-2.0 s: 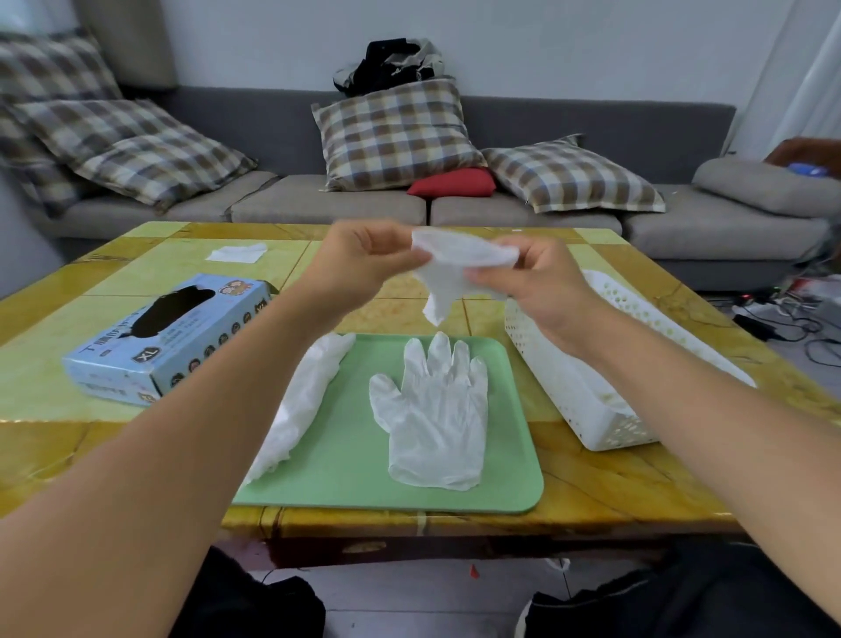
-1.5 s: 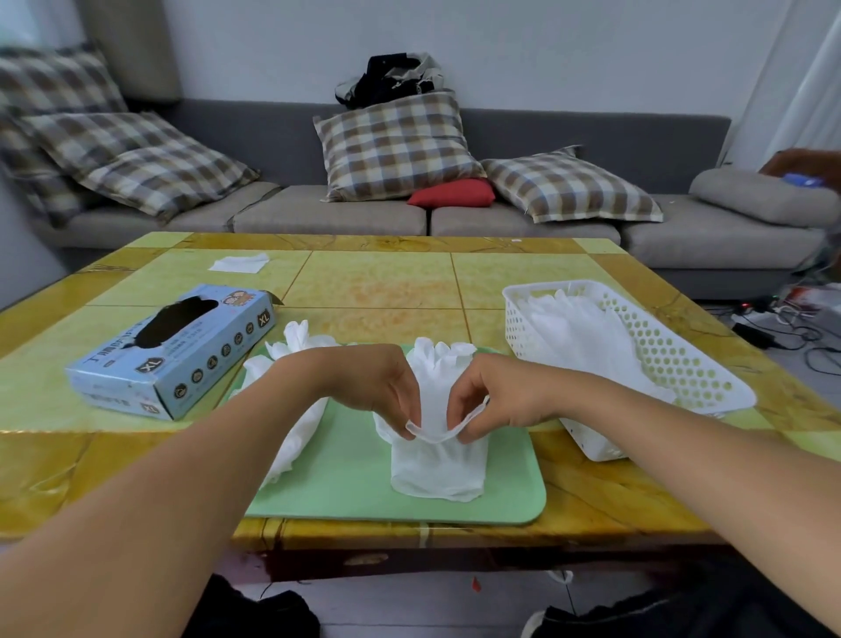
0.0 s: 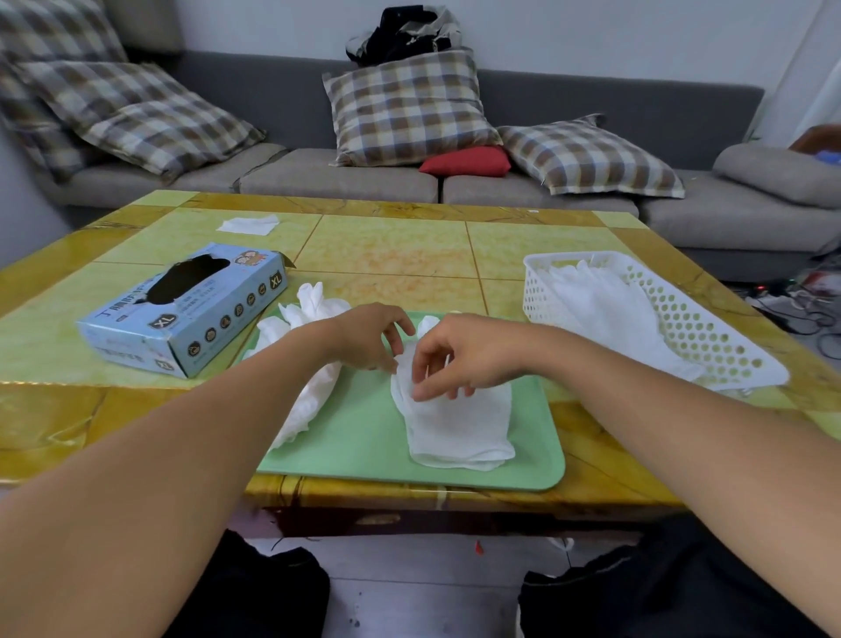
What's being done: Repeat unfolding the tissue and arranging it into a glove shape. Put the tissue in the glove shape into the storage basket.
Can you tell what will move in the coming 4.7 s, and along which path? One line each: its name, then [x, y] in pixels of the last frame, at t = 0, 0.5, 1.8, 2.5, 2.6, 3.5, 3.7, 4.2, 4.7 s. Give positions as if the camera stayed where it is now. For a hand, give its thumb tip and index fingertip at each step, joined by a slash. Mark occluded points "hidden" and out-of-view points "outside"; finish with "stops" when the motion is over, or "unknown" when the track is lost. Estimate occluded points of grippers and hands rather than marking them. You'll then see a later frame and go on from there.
white disposable glove: [456, 408] [456, 408] [493, 243] [677, 292] [662, 295] [724, 242] [669, 259] [632, 294] [645, 319]
white disposable glove: hidden hidden [476, 268] [645, 313] [635, 315] [699, 261] [653, 275] [625, 302] [642, 326]
left hand: [391, 370]/[409, 337] [383, 343]/[392, 333] [481, 177]/[488, 172] [613, 185]/[620, 207] [619, 191]/[623, 214] [688, 109]/[691, 134] [655, 142]/[651, 163] [611, 244]/[599, 260] [648, 359]/[624, 369]
right hand: [420, 388]/[424, 379] [451, 436]/[446, 408] [505, 186]/[484, 200] [671, 188]/[641, 205] [678, 189]/[661, 205] [788, 110]/[770, 127] [727, 147]/[720, 160] [683, 257]/[670, 262] [693, 341]/[689, 358]

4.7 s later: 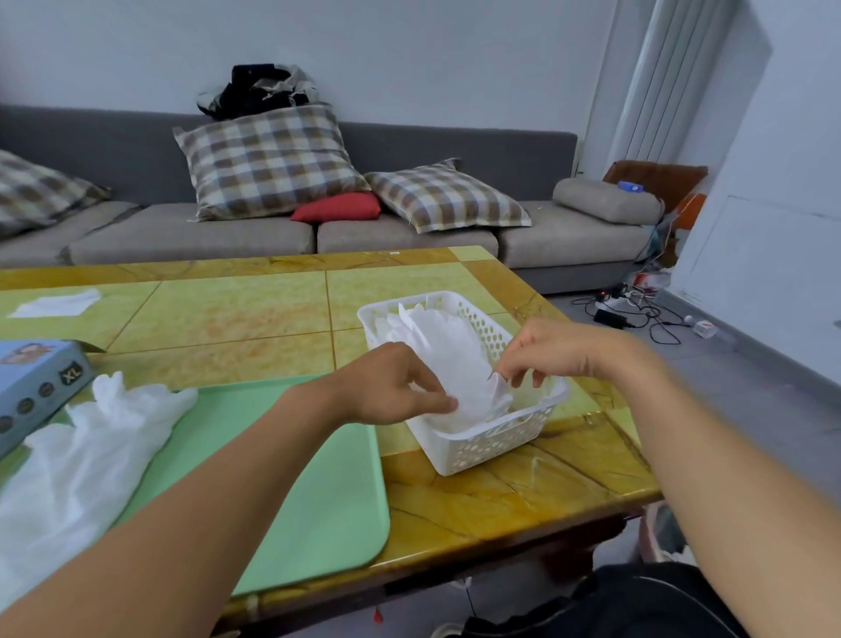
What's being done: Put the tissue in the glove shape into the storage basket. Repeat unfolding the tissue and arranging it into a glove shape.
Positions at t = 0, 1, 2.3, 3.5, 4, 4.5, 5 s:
white disposable glove: [449, 362] [425, 358] stops
white disposable glove: hidden hidden outside hidden outside [57, 481] [82, 525]
left hand: [454, 401]/[439, 413] [403, 360]/[411, 366] outside/[53, 424] [191, 341]/[200, 348] [207, 281]/[216, 277] [239, 497]/[252, 489] [201, 432]/[196, 416]
right hand: [497, 373]/[499, 389] [396, 373]/[395, 347] [64, 532]/[71, 516] [236, 330]/[235, 351] [264, 286]/[259, 278] [277, 480]/[268, 478] [238, 522]/[251, 445]

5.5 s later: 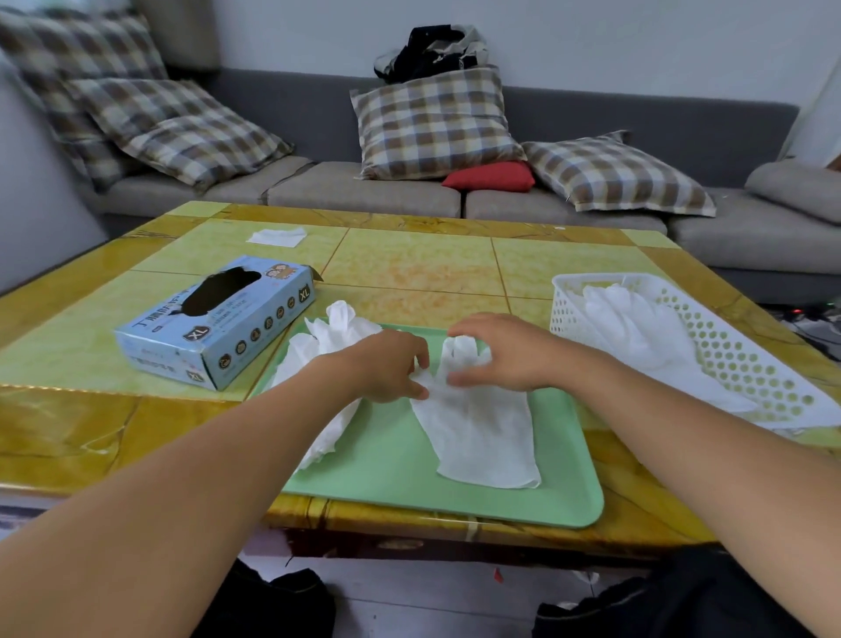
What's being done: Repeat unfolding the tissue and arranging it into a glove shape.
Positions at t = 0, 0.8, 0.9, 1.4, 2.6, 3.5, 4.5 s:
white disposable glove: [476, 418] [502, 408] [498, 417] stops
white disposable glove: hidden hidden hidden [320, 378] [442, 339] [498, 387] [492, 384]
left hand: [428, 393]/[424, 366] [469, 384]/[450, 366] [469, 387]/[453, 357] [299, 340]/[319, 331] [460, 261]/[435, 256] [492, 317]/[483, 335] [470, 428]/[469, 422]
right hand: [445, 387]/[445, 328] [539, 359]/[531, 349] [512, 345]/[510, 333] [309, 415]/[322, 382] [472, 273]/[454, 279] [525, 313]/[501, 330] [508, 425]/[492, 418]

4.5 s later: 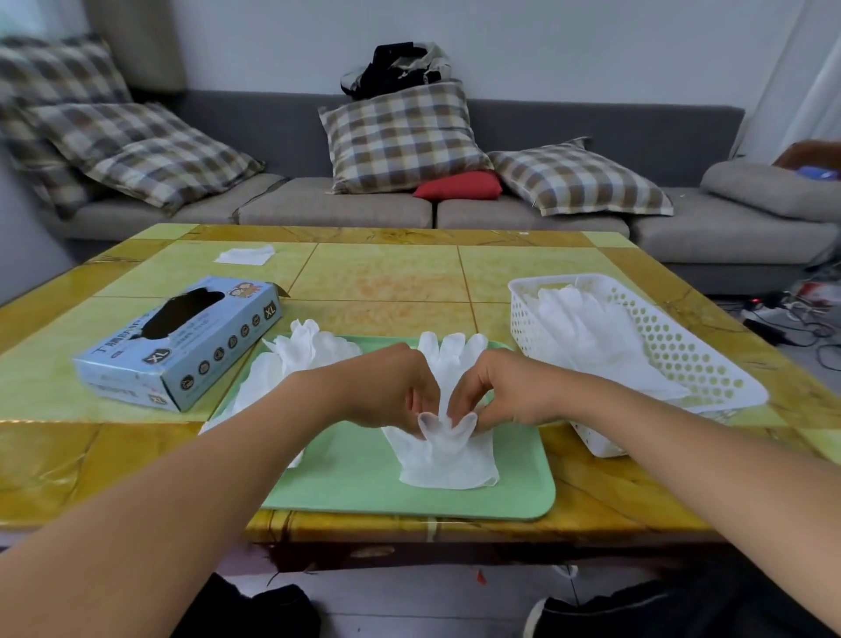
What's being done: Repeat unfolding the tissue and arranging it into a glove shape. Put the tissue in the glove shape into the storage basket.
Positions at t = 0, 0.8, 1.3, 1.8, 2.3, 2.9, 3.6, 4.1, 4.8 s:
white disposable glove: [447, 463] [443, 399] [440, 356] [420, 328] [444, 317] [631, 326] [630, 203] [611, 333] hidden
white disposable glove: [447, 388] [438, 408] [440, 347] [420, 318] [444, 306] [636, 314] [637, 197] [615, 326] [610, 351]
left hand: [428, 431]/[427, 426] [424, 502]/[422, 472] [446, 339]/[436, 323] [428, 268]/[432, 261] [433, 226]/[449, 236] [609, 219]/[621, 224] [625, 189]/[617, 198] [605, 373]/[592, 366] [559, 312]/[555, 313]
right hand: [465, 426]/[450, 421] [483, 497]/[464, 468] [469, 297]/[465, 298] [442, 259]/[433, 263] [473, 236]/[458, 239] [659, 217]/[627, 224] [660, 188]/[667, 176] [648, 377]/[643, 371] [592, 371]/[576, 313]

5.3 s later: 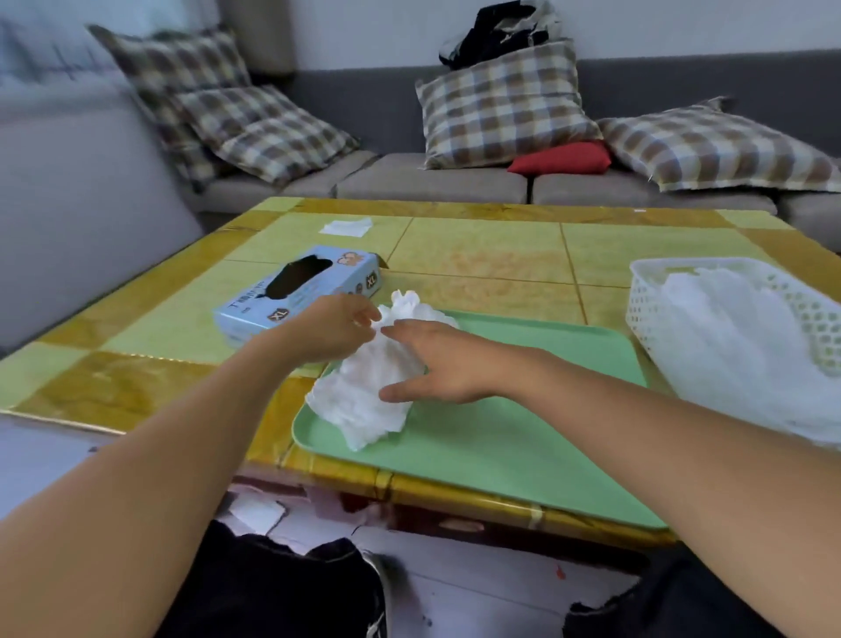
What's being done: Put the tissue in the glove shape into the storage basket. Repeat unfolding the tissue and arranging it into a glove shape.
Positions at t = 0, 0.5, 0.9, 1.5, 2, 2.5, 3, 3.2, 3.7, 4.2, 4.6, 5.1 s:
white disposable glove: [368, 375] [383, 368] [417, 342] [493, 314] [540, 335] [516, 331] [511, 339] [524, 353] [548, 359] [549, 415] [549, 406] [565, 444]
left hand: [371, 329]/[378, 317] [371, 341]/[369, 317] [376, 388]/[379, 315] [362, 341]/[347, 323] [528, 284]/[527, 286] [515, 252]/[521, 271] [510, 283]/[512, 292] [503, 292]/[497, 299] [510, 361]/[531, 357] [515, 394]/[519, 379] [518, 417]/[505, 368] [371, 337]/[375, 331]
right hand: [383, 389]/[386, 323] [414, 376]/[408, 364] [443, 335]/[432, 344] [553, 237]/[475, 292] [547, 285]/[548, 256] [573, 263]/[540, 258] [545, 315]/[521, 311] [540, 305]/[535, 303] [591, 355]/[553, 348] [586, 381]/[563, 369] [591, 373]/[604, 359] [378, 388]/[381, 362]

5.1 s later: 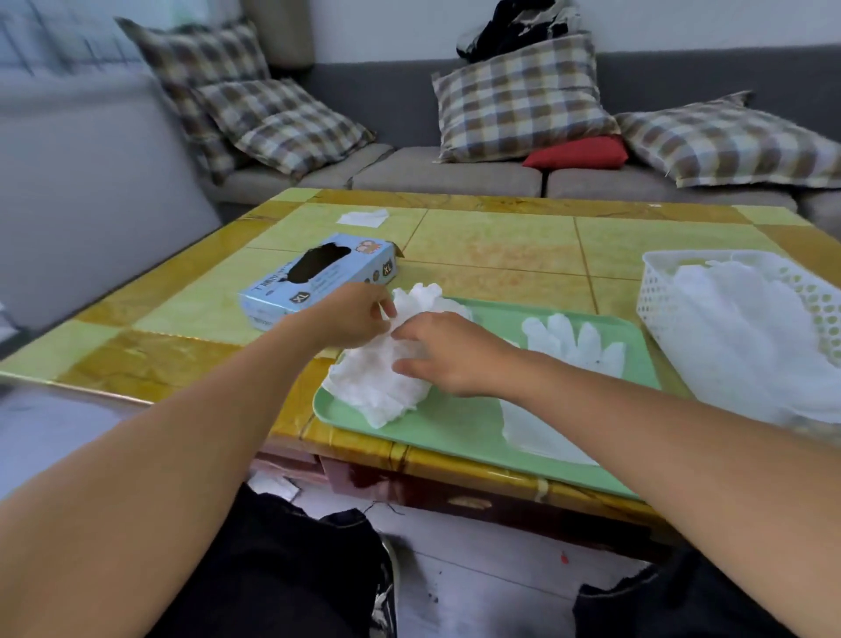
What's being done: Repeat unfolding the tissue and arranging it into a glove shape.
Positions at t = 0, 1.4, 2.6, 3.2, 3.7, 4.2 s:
white disposable glove: [388, 355] [565, 286] [565, 357] [566, 383] [562, 386] [557, 391]
left hand: [391, 320]/[395, 314] [552, 223]/[557, 233] [521, 386]/[526, 385] [548, 447]/[535, 429] [524, 430]/[520, 428] [512, 443]/[524, 436]
right hand: [398, 366]/[401, 343] [604, 224]/[579, 229] [575, 405]/[575, 406] [598, 457]/[581, 433] [588, 439]/[583, 437] [616, 473]/[576, 450]

